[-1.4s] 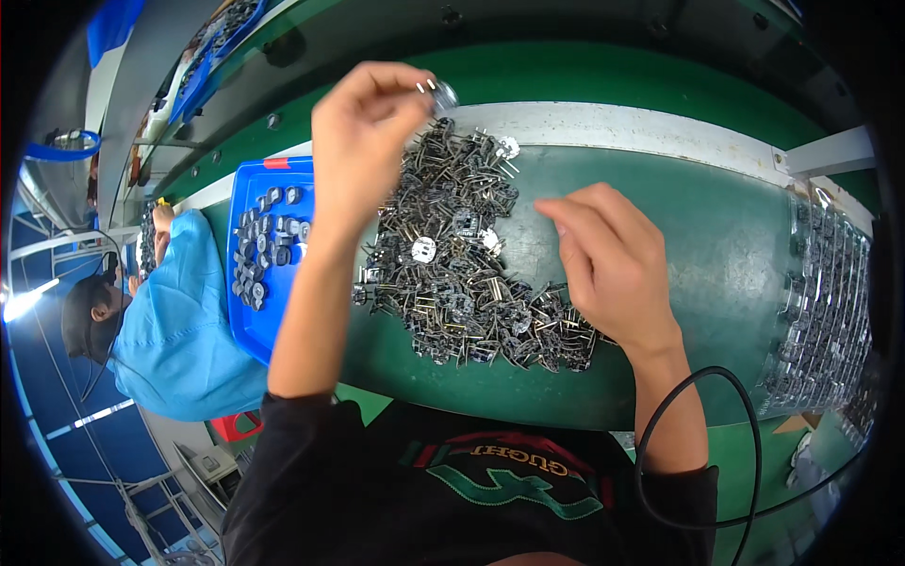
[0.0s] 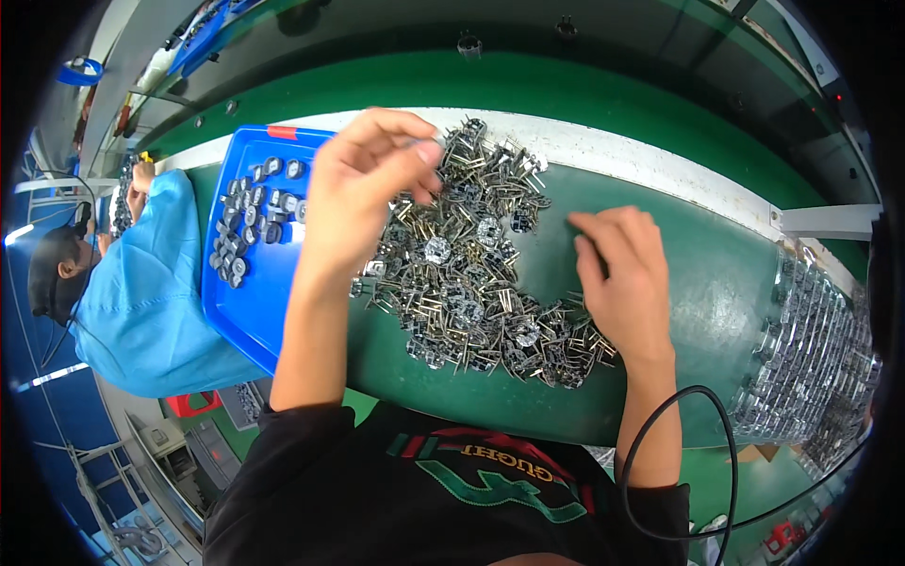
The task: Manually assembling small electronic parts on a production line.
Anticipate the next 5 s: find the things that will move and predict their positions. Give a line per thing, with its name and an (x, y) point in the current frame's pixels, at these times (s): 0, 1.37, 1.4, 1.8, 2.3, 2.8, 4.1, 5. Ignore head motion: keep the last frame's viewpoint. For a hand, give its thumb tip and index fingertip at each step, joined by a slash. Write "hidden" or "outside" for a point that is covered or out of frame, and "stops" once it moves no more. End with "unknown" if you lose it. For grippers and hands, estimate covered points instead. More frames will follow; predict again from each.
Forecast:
gray round plastic housing: (436, 146) (554, 270) (554, 271) (548, 262) (433, 75) (613, 32) stops
two-pin metal insert: hidden (560, 267) (560, 267) (555, 260) (432, 82) hidden hidden hidden
gray round plastic housing: hidden (275, 87) (275, 87) (275, 87) (275, 87) (275, 87) (518, 290) (516, 341)
two-pin metal insert: hidden hidden hidden hidden hidden (575, 276) (561, 273) (553, 273)
left hand: (428, 149)/(432, 129) (524, 257)/(553, 222) (524, 259)/(553, 224) (530, 269)/(551, 232) (421, 80)/(420, 66) (416, 30)/(412, 37) (528, 239)/(551, 217) (537, 293)/(550, 236)
right hand: (597, 246)/(583, 215) (571, 271)/(585, 252) (569, 270)/(582, 252) (561, 266)/(567, 244) (601, 276)/(595, 259) (590, 286)/(579, 271) (567, 267)/(579, 255) (558, 268)/(567, 263)

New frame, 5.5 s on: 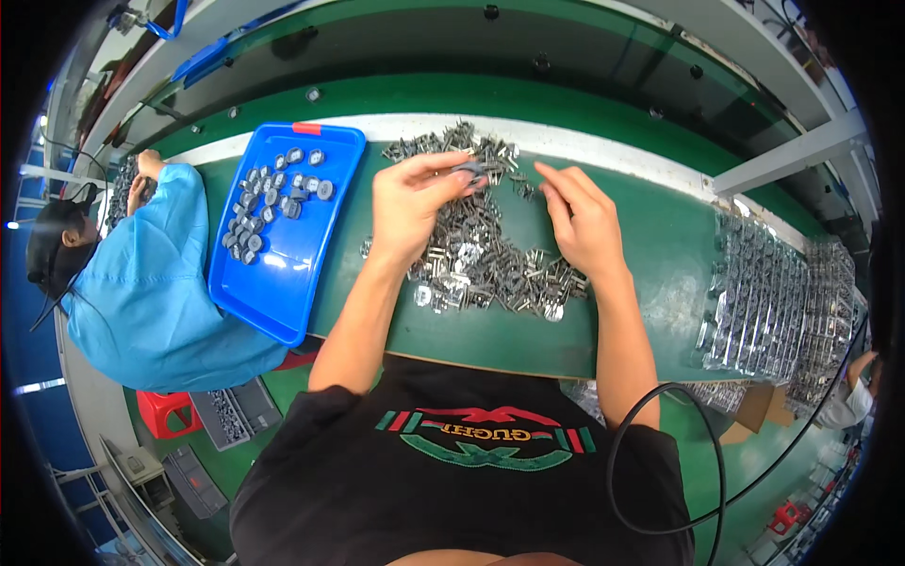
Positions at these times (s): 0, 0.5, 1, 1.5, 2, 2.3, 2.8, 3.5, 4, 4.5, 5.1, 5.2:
gray round plastic housing: (475, 170) (429, 70) (458, 15) stops
two-pin metal insert: (478, 168) (421, 98) hidden hidden hidden hidden hidden hidden hidden hidden hidden hidden
gray round plastic housing: (312, 95) (312, 95) (342, 84) (368, 75) outside (495, 49) (523, 86) (434, 21) (567, 23) stops
two-pin metal insert: hidden hidden (561, 198) (570, 197) (559, 116) (551, 94) (539, 100) (429, 65) hidden hidden hidden hidden
gray round plastic housing: hidden (255, 57) (255, 57) (255, 57) (255, 57) (255, 57) (255, 57) (255, 57) hidden hidden (512, 6) (534, 12)
two-pin metal insert: hidden hidden hidden hidden hidden hidden hidden (512, 188) (526, 173) (540, 143) (560, 90) (565, 86)
left hand: (462, 178)/(463, 157) (418, 95)/(410, 90) (382, 55)/(365, 58) (373, 94)/(369, 80) (467, 81)/(468, 53) (524, 118)/(529, 76) (537, 133)/(534, 76) (427, 61)/(419, 57) (363, 64)/(347, 59) (325, 99)/(327, 87) (527, 99)/(523, 49) (546, 114)/(545, 64)
right hand: (546, 193)/(539, 172) (533, 206)/(531, 176) (557, 207)/(557, 185) (571, 198)/(567, 186) (557, 120)/(559, 97) (554, 95)/(567, 72) (547, 95)/(553, 77) (523, 193)/(523, 181) (534, 175)/(529, 164) (544, 146)/(546, 135) (568, 91)/(579, 71) (572, 86)/(579, 68)

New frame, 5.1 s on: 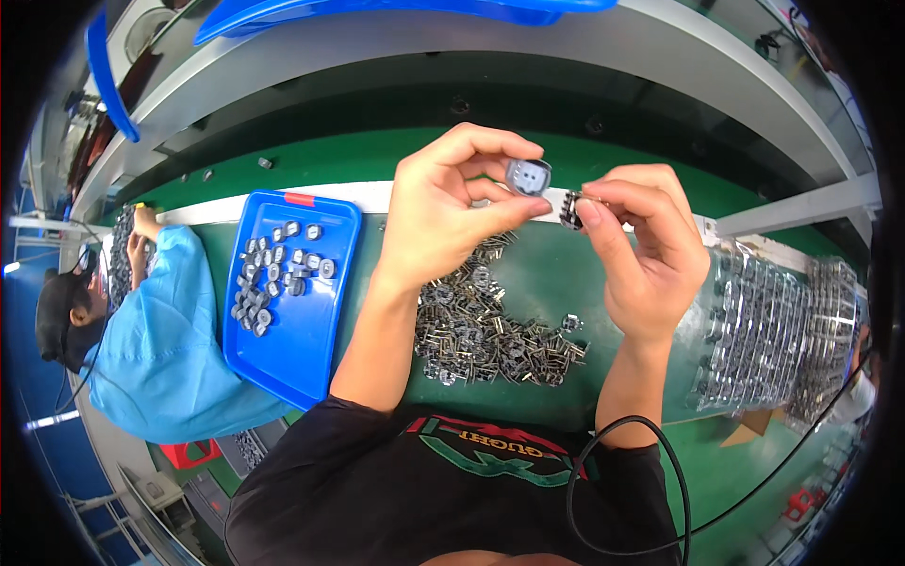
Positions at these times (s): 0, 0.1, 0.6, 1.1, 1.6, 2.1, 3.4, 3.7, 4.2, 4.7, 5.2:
gray round plastic housing: (527, 177) (555, 193) (549, 203) (468, 123) (430, 110) (666, 149) stops
two-pin metal insert: (571, 209) (576, 205) (559, 203) (466, 113) hidden hidden hidden hidden hidden hidden hidden
gray round plastic housing: (264, 163) (264, 163) (264, 163) (264, 163) (264, 163) hidden (477, 147) (481, 147) (485, 145) (539, 176) (556, 193)
two-pin metal insert: hidden hidden hidden hidden hidden hidden (541, 243) (531, 277) (539, 270) (576, 181) (583, 213)
left hand: (535, 205)/(532, 143) (554, 224)/(555, 164) (558, 228)/(558, 172) (460, 115)/(461, 101) (415, 102)/(406, 105) (325, 146)/(317, 136) (446, 128)/(474, 104) (429, 131)/(490, 108) (444, 135)/(492, 108) (510, 173)/(536, 139) (522, 207)/(546, 151)
right hand: (580, 206)/(593, 188) (584, 200)/(594, 187) (568, 198)/(577, 185) (543, 201)/(536, 184) (527, 236)/(522, 223) (529, 245)/(529, 238) (549, 236)/(551, 217) (539, 272)/(531, 247) (545, 262)/(537, 253) (585, 205)/(590, 183) (579, 216)/(596, 194)

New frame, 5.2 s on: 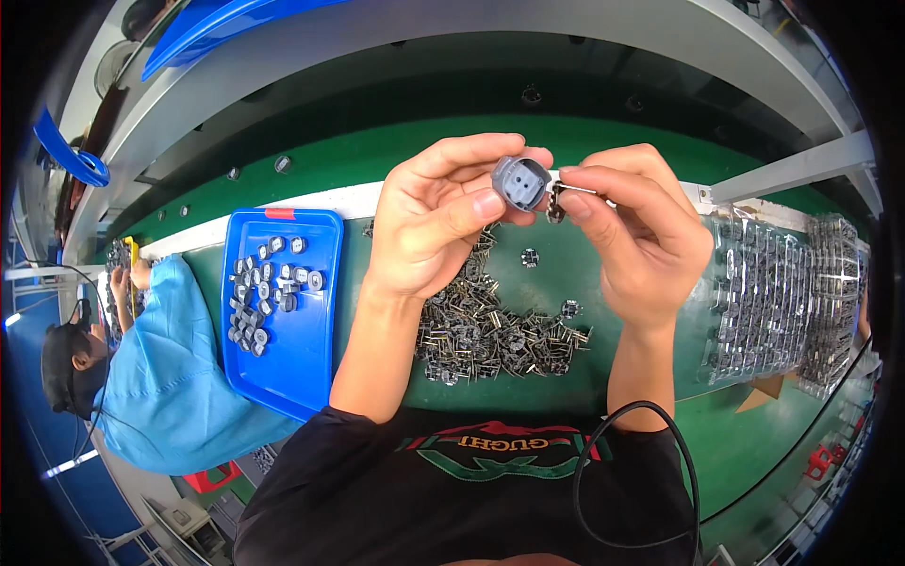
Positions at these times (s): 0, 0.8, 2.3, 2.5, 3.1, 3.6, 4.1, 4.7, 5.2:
gray round plastic housing: (520, 183) (546, 198) (465, 103) stops
gray round plastic housing: (283, 164) (283, 164) hidden (385, 127) (498, 211) (498, 271) (503, 183) (458, 110) (458, 110)
two-pin metal insert: (530, 258) (530, 258) (534, 263) (537, 255) (552, 208) (540, 239) (499, 176) hidden hidden
gray round plastic housing: (233, 174) (233, 174) (233, 174) (233, 174) (233, 174) (233, 174) (233, 174) (352, 136) (407, 126)
two-pin metal insert: hidden hidden hidden hidden (567, 312) (567, 312) (567, 312) (580, 308) (570, 257)
left hand: (489, 201)/(508, 136) (523, 222)/(526, 158) (364, 139)/(356, 125) (391, 133)/(379, 113) (530, 217)/(534, 157) (511, 259)/(554, 194) (482, 174)/(493, 146) (399, 85)/(386, 83) (414, 137)/(412, 108)
right hand: (553, 202)/(568, 176) (563, 198)/(586, 184) (538, 257)/(538, 252) (540, 249)/(539, 242) (569, 198)/(570, 177) (548, 233)/(544, 212) (565, 233)/(545, 194) (584, 307)/(592, 304) (582, 242)/(589, 235)

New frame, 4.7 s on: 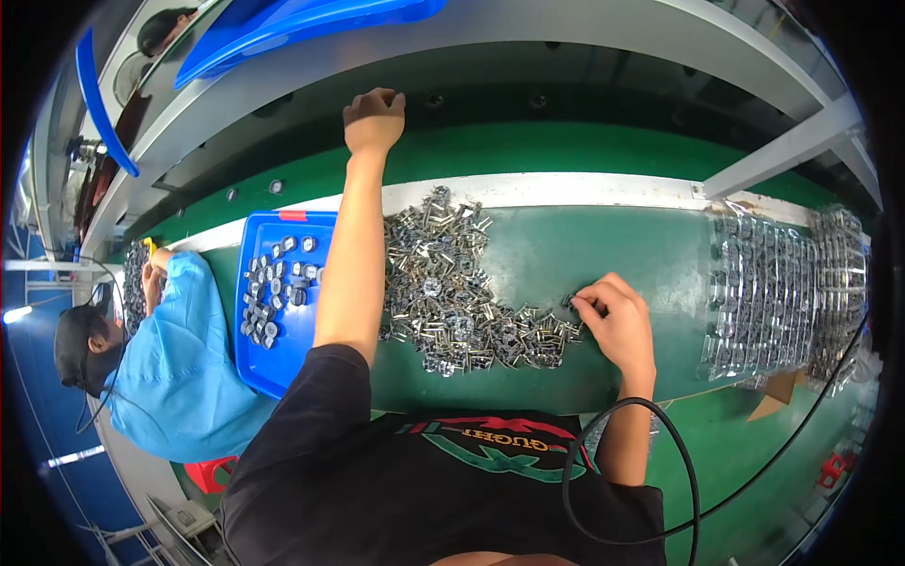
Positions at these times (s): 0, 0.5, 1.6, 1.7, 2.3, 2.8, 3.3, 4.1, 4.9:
gray round plastic housing: (366, 139) (404, 131) (449, 229) (449, 228) (449, 160) (396, 121) stops
two-pin metal insert: (573, 301) (544, 238) (489, 221) (489, 220) (455, 159) hidden hidden hidden hidden
gray round plastic housing: (276, 185) (276, 185) (276, 185) (276, 185) (276, 185) hidden hidden (476, 170) (489, 174)
two-pin metal insert: hidden hidden hidden hidden hidden hidden (529, 187) (530, 180) (503, 171)
left hand: (402, 96)/(391, 95) (414, 143)/(412, 117) (503, 246)/(518, 185) (504, 245)/(518, 184) (450, 157)/(451, 141) (388, 116)/(379, 115) (384, 164)/(375, 153) (484, 194)/(495, 141) (489, 185)/(499, 146)
right hand: (578, 302)/(587, 299) (563, 229)/(567, 221) (521, 213)/(514, 197) (521, 213)/(514, 197) (511, 191)/(496, 175) (511, 202)/(492, 196) (528, 194)/(524, 184) (538, 176)/(545, 156) (518, 180)/(507, 159)

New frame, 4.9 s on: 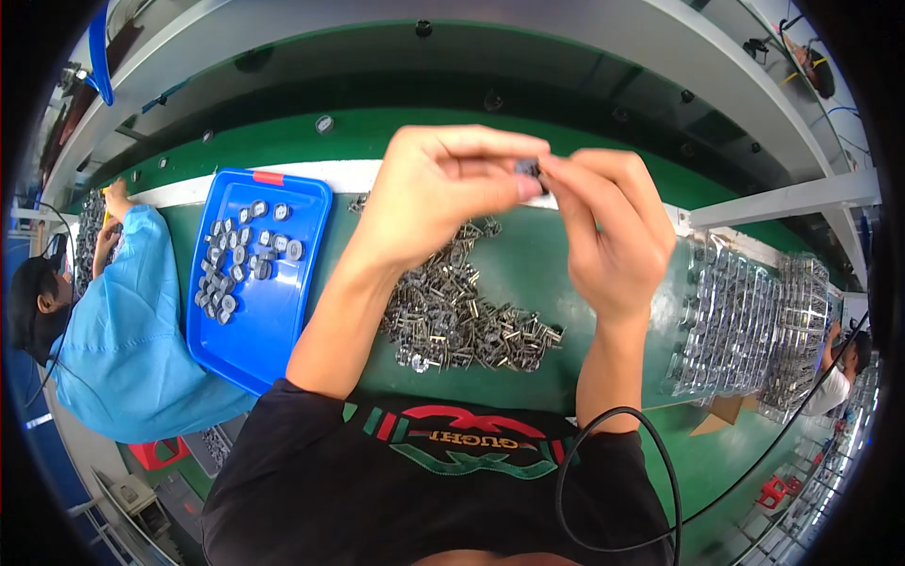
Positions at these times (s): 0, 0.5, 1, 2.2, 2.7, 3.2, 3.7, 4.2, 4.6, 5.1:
gray round plastic housing: (530, 173) (412, 83) (561, 107) stops
two-pin metal insert: (539, 173) (405, 86) hidden hidden hidden hidden hidden hidden hidden hidden
gray round plastic housing: (324, 125) (324, 125) (368, 120) (524, 186) (560, 176) (565, 205) (549, 176) (398, 91) (425, 83) (425, 83)
two-pin metal insert: hidden hidden (512, 188) (571, 194) (581, 200) (565, 206) (515, 162) hidden hidden hidden
gray round plastic housing: hidden (221, 132) (221, 132) (221, 132) (221, 132) (221, 132) (221, 132) (221, 132) (314, 98) (471, 112)
two-pin metal insert: hidden hidden hidden hidden hidden hidden hidden (463, 200) (488, 204) (530, 193)
left hand: (520, 183)/(535, 145) (404, 82)/(396, 78) (374, 128)/(367, 112) (539, 216)/(543, 149) (532, 198)/(550, 139) (543, 228)/(558, 159) (501, 152)/(509, 128) (390, 87)/(382, 85) (328, 112)/(322, 100) (452, 121)/(454, 104)
right hand: (553, 185)/(553, 162) (494, 232)/(493, 222) (522, 190)/(516, 175) (579, 192)/(595, 168) (594, 195)/(615, 180) (579, 207)/(601, 193) (543, 176)/(535, 148) (481, 207)/(475, 194) (507, 203)/(508, 196) (537, 183)/(544, 174)

